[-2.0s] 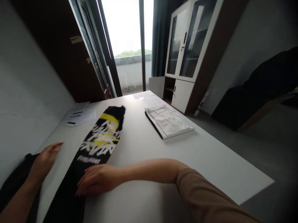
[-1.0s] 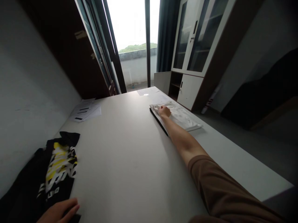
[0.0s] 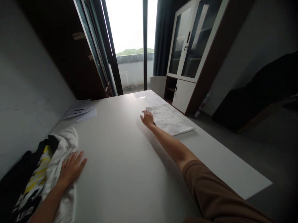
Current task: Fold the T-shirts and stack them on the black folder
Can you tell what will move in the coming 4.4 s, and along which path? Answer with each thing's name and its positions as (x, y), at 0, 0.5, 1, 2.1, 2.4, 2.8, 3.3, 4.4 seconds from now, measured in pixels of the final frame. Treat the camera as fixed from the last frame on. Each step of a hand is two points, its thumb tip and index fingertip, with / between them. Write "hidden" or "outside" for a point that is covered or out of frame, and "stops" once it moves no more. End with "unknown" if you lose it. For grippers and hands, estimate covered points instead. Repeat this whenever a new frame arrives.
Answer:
white T-shirt: (61, 167) (57, 162) (57, 162) hidden hidden hidden hidden hidden
white T-shirt: (169, 120) (161, 113) (83, 170) (59, 156) outside stops
black T-shirt with pink lettering: hidden (181, 128) (181, 128) (101, 161) (87, 182) (74, 196) (76, 188) (43, 190)
left hand: (84, 161)/(82, 153) (73, 176)/(76, 165) (97, 154)/(97, 148) (61, 176)/(66, 167) (81, 171)/(83, 163) (53, 199)/(45, 210) (104, 148)/(103, 144) (63, 200)/(46, 215)
right hand: (141, 117)/(142, 114) (139, 107)/(138, 110) (105, 171)/(103, 171) (109, 194)/(103, 195) (113, 153)/(111, 149) (89, 157)/(90, 146) (106, 132)/(104, 134) (126, 138)/(125, 140)

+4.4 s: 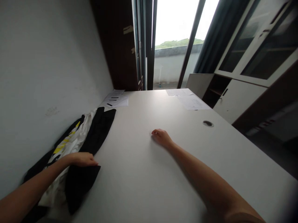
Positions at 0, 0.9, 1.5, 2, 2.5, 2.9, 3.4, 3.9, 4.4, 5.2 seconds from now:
black T-shirt with pink lettering: (91, 149) (90, 150) (90, 150) (90, 150) (90, 150) (90, 150) (92, 141) (109, 143) (148, 145) (151, 155)
left hand: (102, 162)/(91, 166) (146, 136)/(145, 127) (147, 141)/(146, 131) (146, 140)/(146, 131) (147, 140)/(146, 131) (148, 141)/(146, 131) (111, 129)/(108, 127) (139, 133)/(138, 133) (145, 124)/(144, 123) (168, 147)/(171, 148)
right hand: (155, 132)/(153, 134) (155, 141)/(155, 129) stops

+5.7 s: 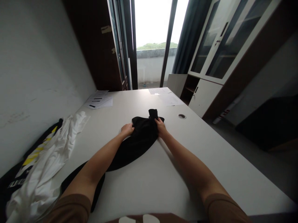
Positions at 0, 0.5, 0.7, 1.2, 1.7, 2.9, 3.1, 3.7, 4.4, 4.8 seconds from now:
black T-shirt with pink lettering: (135, 142) (121, 139) (119, 140) (120, 144) (129, 133) (135, 154) (138, 156) (139, 152) (129, 139) (126, 138)
left hand: (133, 128)/(131, 127) (96, 125)/(94, 124) (107, 125)/(106, 123) (123, 150)/(122, 149) (120, 130)/(119, 133) (89, 172)/(90, 171) (88, 175)/(90, 174) (124, 126)/(122, 120) (117, 112)/(115, 110) (150, 154)/(151, 146)
right hand: (154, 118)/(155, 119) (164, 118)/(164, 119) (136, 123)/(137, 123) (143, 116)/(142, 118) (158, 114)/(155, 114) (163, 169)/(173, 173) (179, 167)/(188, 171) (148, 121)/(147, 118) (162, 113)/(165, 110) (164, 113)/(165, 112)

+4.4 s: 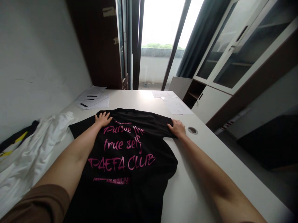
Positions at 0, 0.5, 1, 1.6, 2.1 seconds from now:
black T-shirt with pink lettering: (123, 156) (120, 158) (124, 167) (126, 169) (126, 169)
left hand: (112, 117)/(110, 113) (154, 193)/(154, 178) outside outside/(173, 220) outside/(79, 208)
right hand: (168, 123)/(172, 119) (170, 124)/(171, 122) (169, 125)/(168, 120) (172, 126)/(174, 122) (176, 125)/(178, 121)

